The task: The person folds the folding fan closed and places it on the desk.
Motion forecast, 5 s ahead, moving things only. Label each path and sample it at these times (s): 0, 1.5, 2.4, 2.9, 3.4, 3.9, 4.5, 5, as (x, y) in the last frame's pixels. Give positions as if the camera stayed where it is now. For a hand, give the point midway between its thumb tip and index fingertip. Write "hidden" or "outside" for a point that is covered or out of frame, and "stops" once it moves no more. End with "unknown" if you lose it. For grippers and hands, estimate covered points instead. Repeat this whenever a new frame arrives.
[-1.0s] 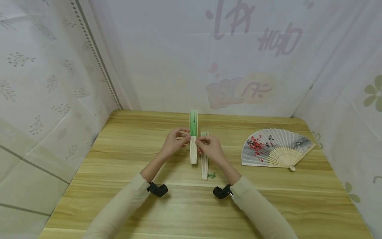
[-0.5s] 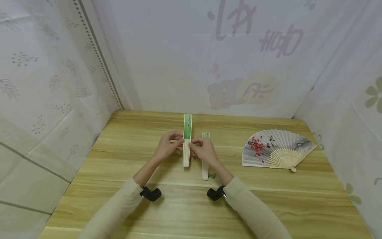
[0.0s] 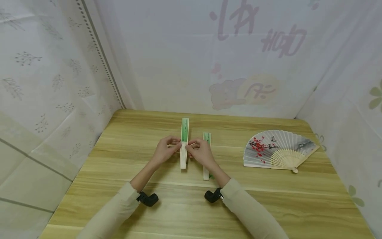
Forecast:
green folding fan with bamboo ribs: (184, 144) (173, 153) (170, 155) stops
left hand: (176, 144) (164, 152) (160, 155) (159, 153) (169, 147) (179, 144) (204, 149) (224, 155)
right hand: (182, 147) (169, 155) (166, 158) (173, 153) (194, 144) (209, 143) (238, 142) (258, 147)

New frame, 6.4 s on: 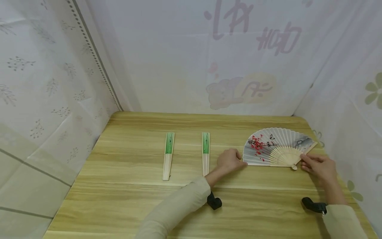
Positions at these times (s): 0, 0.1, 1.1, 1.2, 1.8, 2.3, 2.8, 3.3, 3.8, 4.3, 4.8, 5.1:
white folding fan with red blossoms: (281, 147) (280, 147) (281, 147) (279, 147) (257, 128) (224, 123) (213, 124) (212, 125) (211, 126) (210, 127) stops
left hand: (240, 164) (240, 163) (239, 161) (238, 159) (208, 140) (174, 135) (165, 135) (165, 134) (164, 132) (164, 131) stops
right hand: (299, 156) (299, 156) (297, 156) (297, 156) (270, 145) (236, 139) (225, 140) (223, 140) (222, 141) (221, 140) stops

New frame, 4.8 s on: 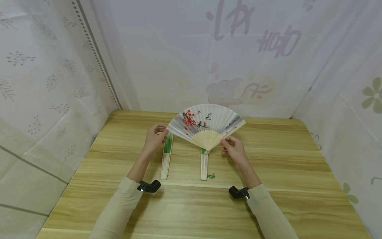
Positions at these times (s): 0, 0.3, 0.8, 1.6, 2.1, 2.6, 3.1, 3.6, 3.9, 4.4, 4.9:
left hand: (163, 129) (163, 128) (164, 127) (167, 125) (168, 125) (169, 123) (172, 122) (175, 120) (176, 120) (178, 118) (179, 118)

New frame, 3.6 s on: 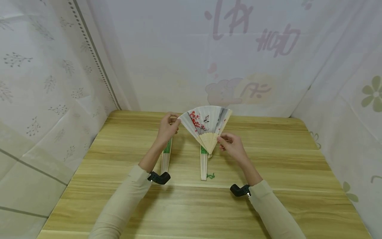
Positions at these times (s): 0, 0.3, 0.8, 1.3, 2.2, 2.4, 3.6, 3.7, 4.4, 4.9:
left hand: (175, 120) (176, 119) (178, 118) (179, 117) (182, 116) (183, 116) (186, 115) stops
right hand: (213, 139) (212, 140) (211, 139) (211, 139) (209, 139) (208, 139) (205, 141) (205, 141) (203, 141) (202, 142)

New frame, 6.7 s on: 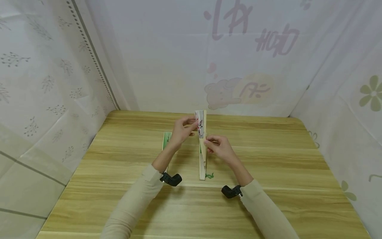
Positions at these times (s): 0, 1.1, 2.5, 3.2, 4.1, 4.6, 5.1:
white folding fan with red blossoms: (202, 138) (203, 139) (207, 139) (222, 141) (231, 150) (233, 153) (233, 156)
left hand: (194, 121) (196, 125) (200, 139) (216, 141) (225, 150) (226, 153) (227, 157)
right hand: (200, 142) (200, 145) (203, 143) (220, 143) (230, 151) (231, 154) (231, 158)

